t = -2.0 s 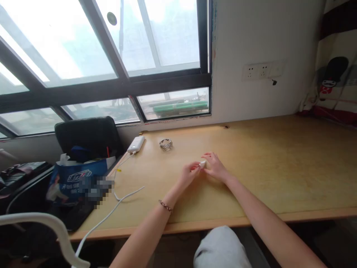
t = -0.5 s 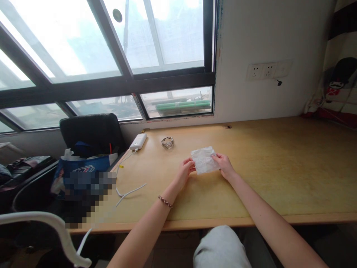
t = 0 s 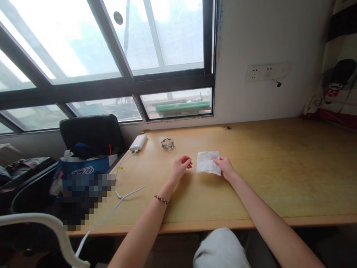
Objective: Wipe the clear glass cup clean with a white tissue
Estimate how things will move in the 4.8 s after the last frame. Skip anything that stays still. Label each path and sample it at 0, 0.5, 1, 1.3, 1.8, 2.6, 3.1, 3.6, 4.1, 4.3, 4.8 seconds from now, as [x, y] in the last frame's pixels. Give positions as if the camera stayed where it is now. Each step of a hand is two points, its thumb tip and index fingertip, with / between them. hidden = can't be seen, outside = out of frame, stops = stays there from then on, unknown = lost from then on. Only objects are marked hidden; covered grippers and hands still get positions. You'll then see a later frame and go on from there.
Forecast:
white tissue: [208, 163] [211, 162] [211, 160] [212, 160] [211, 159] [209, 157] [210, 155] [213, 160] [208, 157] [209, 158] [211, 159]
clear glass cup: [167, 144] [167, 143] [177, 144] [207, 155] [206, 158] [208, 159] [208, 164] [212, 160] [208, 166] [209, 162] [211, 159]
left hand: [191, 160]/[192, 161] [172, 149]/[168, 143] [181, 152]/[180, 148] [208, 165]/[211, 163] [207, 162]/[205, 160] [210, 168]/[205, 155] [212, 173]/[209, 161] [211, 170]/[210, 157] [211, 171]/[208, 162] [212, 172]/[209, 162] [209, 169]/[207, 156]
right hand: [213, 159]/[213, 160] [215, 158]/[215, 160] [217, 154]/[215, 157] [212, 155]/[209, 155] [212, 156]/[211, 161] [211, 159]/[208, 157] [215, 157]/[212, 153] [211, 160]/[210, 159] [213, 160]/[209, 155] [215, 157]/[212, 154] [211, 160]/[209, 161]

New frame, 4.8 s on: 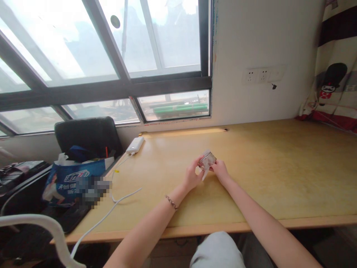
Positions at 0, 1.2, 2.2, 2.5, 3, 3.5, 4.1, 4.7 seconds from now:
white tissue: [208, 161] [205, 161] [199, 162] [206, 160] stops
clear glass cup: [207, 162] [201, 159] [204, 172] [202, 163] [205, 168] [204, 162] [204, 163] [204, 166]
left hand: [205, 171]/[203, 158] [203, 166]/[199, 160] [205, 168]/[205, 169] [206, 169]/[199, 160] [205, 169]/[203, 163] [206, 171]/[201, 160] [206, 172]/[202, 163] [205, 170]/[200, 161]

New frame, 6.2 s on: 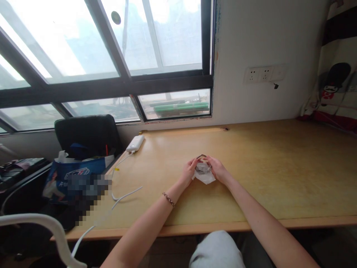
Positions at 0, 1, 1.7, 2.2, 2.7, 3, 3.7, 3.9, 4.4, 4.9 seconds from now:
white tissue: [204, 173] [205, 157] [203, 158] [205, 159] [203, 157] [199, 155] [203, 157] [201, 156] [202, 161] [204, 160]
clear glass cup: [203, 164] [208, 163] [209, 163] [210, 159] [211, 162] [208, 160] [208, 159] [209, 159] [205, 160] [208, 159]
left hand: [198, 160]/[204, 161] [204, 170]/[209, 166] [208, 170]/[208, 168] [213, 172]/[214, 166] [206, 169]/[209, 170] [198, 168]/[205, 164] [208, 169]/[209, 169] [209, 169]/[208, 169] [209, 166]/[207, 157] [213, 170]/[213, 170]
right hand: [208, 156]/[201, 159] [211, 155]/[208, 159] [212, 155]/[209, 159] [214, 155]/[213, 154] [216, 153]/[209, 154] [212, 153]/[206, 156] [215, 154]/[211, 155] [215, 154]/[211, 155] [212, 156]/[206, 158] [216, 154]/[211, 156]

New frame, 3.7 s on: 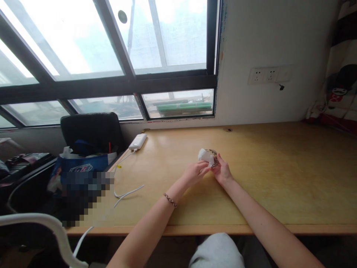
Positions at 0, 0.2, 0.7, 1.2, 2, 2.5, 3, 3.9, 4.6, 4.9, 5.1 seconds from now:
white tissue: [205, 157] [203, 156] [204, 161] [206, 160] [202, 155] [203, 160] [195, 161] [194, 155] [199, 159] [203, 163] [203, 165]
clear glass cup: [211, 159] [211, 159] [207, 160] [211, 159] [210, 158] [208, 157] [207, 157] [206, 160] [204, 162] [207, 163] [206, 161]
left hand: [211, 169]/[212, 169] [211, 169]/[210, 169] [212, 167]/[209, 157] [215, 171]/[215, 170] [207, 167]/[209, 158] [198, 158]/[206, 159] [190, 156]/[194, 158] [196, 158]/[201, 154] [196, 156]/[202, 155] [197, 157]/[208, 160] [206, 167]/[210, 161]
right hand: [218, 154]/[213, 156] [218, 154]/[213, 156] [214, 156]/[209, 158] [218, 155]/[213, 157] [218, 154]/[212, 156] [209, 160]/[209, 158] [207, 165]/[210, 152] [202, 168]/[210, 151] [201, 173]/[207, 152] [205, 168]/[207, 152] [211, 159]/[209, 153]

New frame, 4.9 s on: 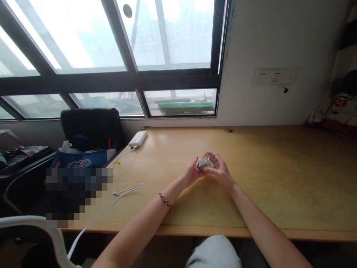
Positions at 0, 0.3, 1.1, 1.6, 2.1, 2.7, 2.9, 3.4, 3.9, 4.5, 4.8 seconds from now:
white tissue: [204, 163] [204, 165] [203, 156] [207, 157] [206, 167] [195, 159] [195, 158] [201, 155] [201, 154] [199, 157] [200, 160]
clear glass cup: [208, 163] [207, 161] [210, 171] [210, 173] [213, 166] [207, 166] [210, 163] [211, 164] [210, 165] [213, 161] [213, 161]
left hand: [198, 157]/[208, 161] [207, 167]/[210, 161] [204, 168]/[209, 160] [208, 167]/[215, 164] [204, 161]/[211, 167] [199, 159]/[204, 162] [201, 162]/[205, 161] [204, 167]/[210, 159] [205, 166]/[210, 157] [205, 168]/[209, 160] [207, 171]/[211, 167]
right hand: [206, 169]/[209, 153] [212, 160]/[210, 154] [217, 157]/[208, 163] [215, 158]/[211, 162] [223, 154]/[219, 165] [215, 159]/[213, 165] [219, 158]/[218, 163] [217, 158]/[215, 161] [215, 159]/[213, 161] [222, 158]/[221, 161] [222, 157]/[222, 161]

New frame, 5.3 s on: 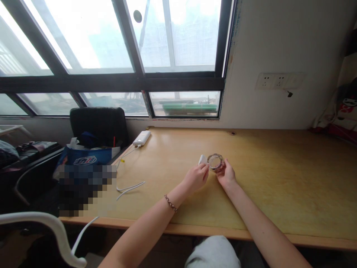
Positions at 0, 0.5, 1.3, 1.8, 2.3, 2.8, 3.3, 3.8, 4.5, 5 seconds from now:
white tissue: [202, 161] [202, 161] [200, 158] [204, 158] [210, 159] [208, 159] [209, 160] [211, 162] [203, 158] [204, 159]
left hand: [209, 171]/[212, 167] [209, 172]/[212, 169] [209, 169]/[211, 158] [212, 173]/[214, 160] [216, 179]/[222, 169] [213, 175]/[218, 165] [214, 178]/[219, 168] [214, 177]/[221, 169] [209, 168]/[213, 159] [207, 165]/[212, 159]
right hand: [224, 159]/[224, 163] [224, 159]/[223, 163] [221, 160]/[219, 163] [217, 161]/[215, 162] [220, 160]/[215, 159] [224, 159]/[224, 161] [226, 159]/[226, 162] [228, 159]/[228, 162] [226, 160]/[227, 163] [223, 159]/[225, 167]

